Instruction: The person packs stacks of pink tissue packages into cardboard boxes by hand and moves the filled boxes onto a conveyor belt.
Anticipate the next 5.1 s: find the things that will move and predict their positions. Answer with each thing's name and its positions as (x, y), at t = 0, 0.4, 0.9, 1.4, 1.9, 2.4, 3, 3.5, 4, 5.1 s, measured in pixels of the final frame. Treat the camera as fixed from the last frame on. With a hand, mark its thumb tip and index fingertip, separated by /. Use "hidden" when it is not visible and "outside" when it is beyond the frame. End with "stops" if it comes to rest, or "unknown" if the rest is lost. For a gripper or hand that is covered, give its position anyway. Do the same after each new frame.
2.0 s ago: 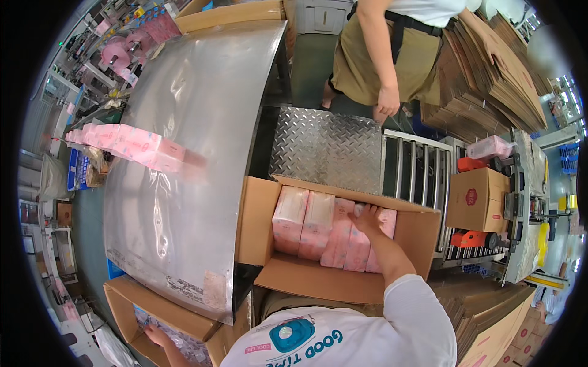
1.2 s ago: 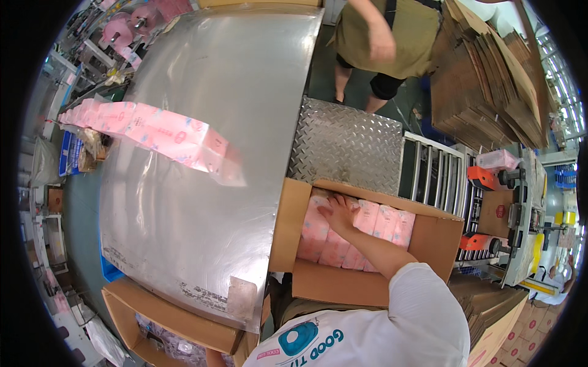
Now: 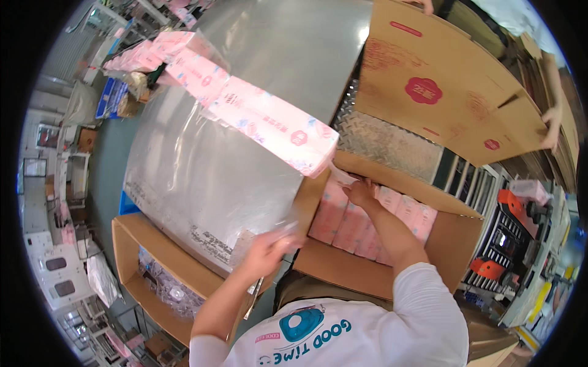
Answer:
cardboard box: (381, 234) (381, 234) (381, 234) (381, 234) (381, 234) (381, 234) (381, 234) (381, 234) (381, 234) (413, 220)
row of pink tissue packs: (271, 124) (271, 124) (252, 123) (221, 103) (157, 150) (156, 136) (167, 162) (343, 151) (402, 222) (397, 216)
small clear plastic packet: (285, 234) (327, 224) hidden hidden hidden hidden hidden hidden hidden hidden
left hand: (289, 238)/(296, 238) (321, 220)/(322, 223) (264, 203)/(277, 197) (226, 106)/(216, 92) (154, 102)/(134, 88) (153, 84)/(140, 85) (132, 198)/(148, 197) (230, 171)/(236, 162) (340, 211)/(344, 182) (328, 207)/(333, 205)
right hand: (344, 187)/(351, 177) (396, 195)/(389, 185) (282, 156)/(273, 109) (240, 117)/(244, 70) (199, 29)/(200, 9) (213, 66)/(209, 38) (200, 102)/(212, 111) (468, 188)/(457, 165) (440, 271)/(452, 259) (443, 262)/(443, 264)

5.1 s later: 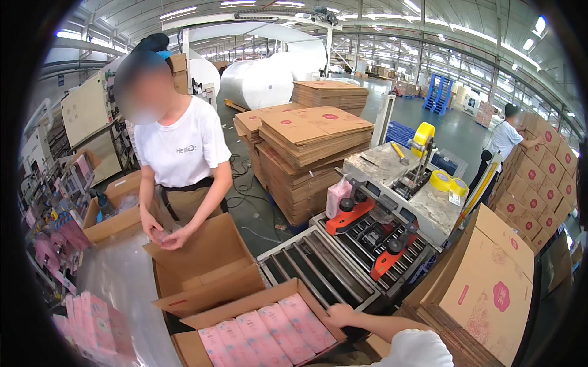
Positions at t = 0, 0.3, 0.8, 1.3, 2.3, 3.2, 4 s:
cardboard box: (262, 330) (296, 321) (291, 321) (293, 317) (363, 204) (385, 264) (385, 264)
cardboard box: (487, 284) (487, 284) (487, 284) (487, 284) (487, 284) (501, 288) (412, 327)
row of pink tissue packs: (266, 335) (298, 321) (300, 322) (300, 318) hidden hidden hidden
left hand: (220, 366)/(226, 364) (221, 362)/(218, 358) (268, 340)/(262, 331) (247, 332)/(233, 327) (308, 258)/(291, 255) (242, 362)/(240, 361) (216, 346)/(185, 320)
right hand: (324, 319)/(332, 318) (346, 299)/(353, 299) (345, 341)/(332, 327) (348, 306)/(361, 311) (351, 236)/(354, 224) (443, 332)/(456, 307) unknown

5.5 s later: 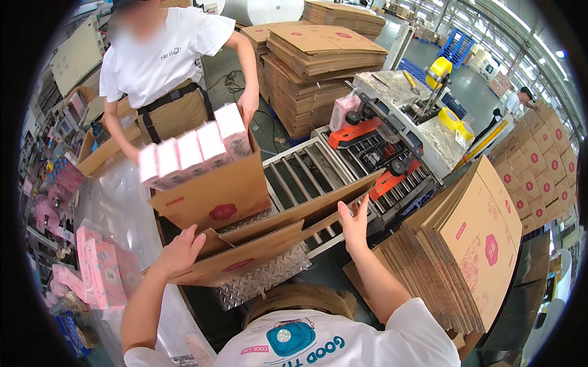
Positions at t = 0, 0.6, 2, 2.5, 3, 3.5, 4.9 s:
cardboard box: (271, 234) (271, 249) (272, 222) (256, 233) (267, 227) (239, 250) (161, 305)
left hand: (201, 238)/(194, 227) (243, 261)/(228, 242) (183, 270)/(186, 260) (200, 281)/(197, 273) (217, 278)/(221, 288) (214, 317)/(220, 322) (86, 267)/(85, 269)
right hand: (342, 205)/(366, 190) (317, 269)/(308, 238) (326, 201)/(326, 204) (283, 254)/(272, 230) (338, 185)/(331, 182) (285, 209)/(283, 205) (149, 284)/(138, 270)

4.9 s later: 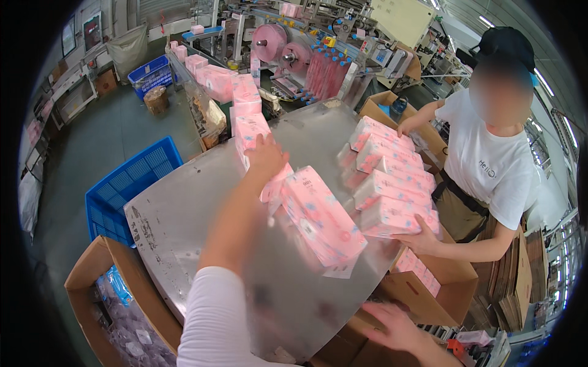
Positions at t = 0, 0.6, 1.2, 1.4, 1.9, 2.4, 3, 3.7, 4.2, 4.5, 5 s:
row of pink tissue packs: (289, 188) (191, 270) (227, 178) (229, 180) (216, 254) (252, 246) (402, 345) (360, 348) stops
small clear plastic packet: hidden hidden hidden hidden hidden hidden hidden hidden hidden (141, 331) (204, 347)
left hand: (285, 158)/(277, 151) (211, 298)/(182, 273) (208, 198)/(196, 184) (208, 206)/(197, 192) (160, 264)/(151, 246) (174, 245)/(184, 247) (335, 362)/(344, 346) (138, 311)/(128, 300) (193, 343)/(189, 342) (154, 333)/(155, 333) (203, 326)/(209, 327)
right hand: (365, 330)/(369, 305) (245, 191)/(259, 152) (301, 174)/(320, 146) (272, 205)/(286, 169) (257, 156)/(278, 129) (322, 233)/(319, 235) outside (376, 350)/(394, 342) (352, 343)/(366, 332) (350, 323)/(357, 316) (333, 345)/(334, 325)

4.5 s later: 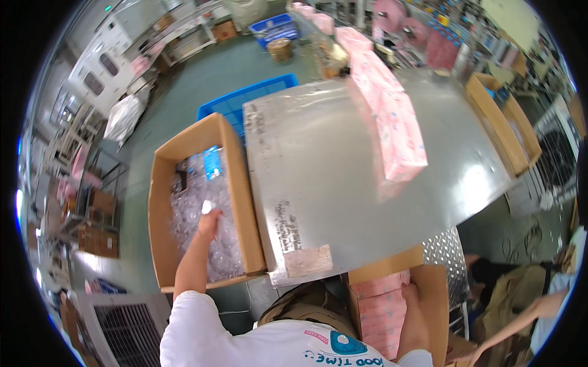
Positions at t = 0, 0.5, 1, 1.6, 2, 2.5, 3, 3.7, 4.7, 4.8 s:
row of pink tissue packs: (400, 138) (400, 138) (400, 138) (403, 183) (406, 203) (415, 144) (312, 138) (346, 149) (430, 294) (413, 324)
small clear plastic packet: (208, 207) (265, 194) (402, 308) hidden hidden hidden hidden hidden hidden hidden
left hand: (219, 212)/(220, 214) (277, 171)/(281, 175) (396, 311)/(398, 308) (254, 213)/(255, 205) (288, 142)/(287, 123) (384, 80)/(383, 74) (302, 143)/(294, 128) (301, 137)/(299, 114) (399, 219)/(403, 217) (388, 275)/(397, 270)
right hand: (398, 282)/(407, 281) (374, 264)/(386, 246) (395, 342)/(399, 336) (411, 222)/(433, 199) (411, 229)/(435, 199) (469, 224)/(486, 208) (353, 127)/(360, 106) (399, 144)/(416, 143) outside/(456, 363) outside

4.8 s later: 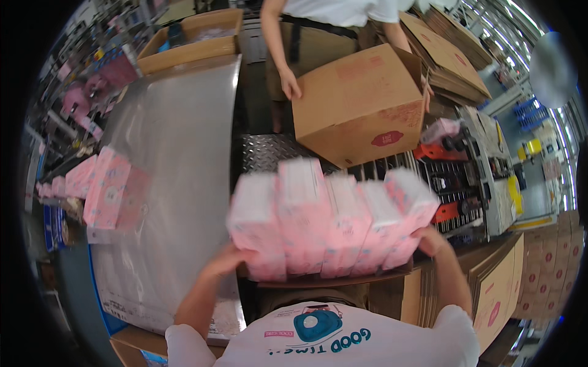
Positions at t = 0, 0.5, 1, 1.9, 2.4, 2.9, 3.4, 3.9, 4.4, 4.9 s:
cardboard box: (331, 275) (331, 275) (331, 275) (394, 242) (402, 236) (412, 198) (455, 167) (469, 184) stops
flattened cardboard box: (498, 294) (498, 294) (498, 294) (498, 294) (498, 294) (498, 294) (498, 294) (498, 294) (497, 301) (512, 314)
row of pink tissue packs: (326, 223) (331, 232) (329, 240) (349, 236) (353, 217) hidden hidden hidden hidden hidden
left hand: (252, 252)/(254, 235) (293, 240)/(292, 213) (292, 231)/(284, 208) (328, 270)/(315, 243) (305, 177)/(300, 177) (319, 223)/(296, 215) (382, 181)/(365, 166) (378, 222)/(369, 219) (300, 237)/(290, 235) (301, 265)/(294, 262)
right hand: (411, 234)/(403, 220) (362, 237)/(380, 208) (375, 218)/(380, 200) (385, 273)/(389, 242) (388, 242)/(413, 223) (404, 194)/(420, 182) (434, 177)/(439, 170) (444, 216)/(438, 211) (470, 286)/(483, 272) (515, 318)/(514, 322)

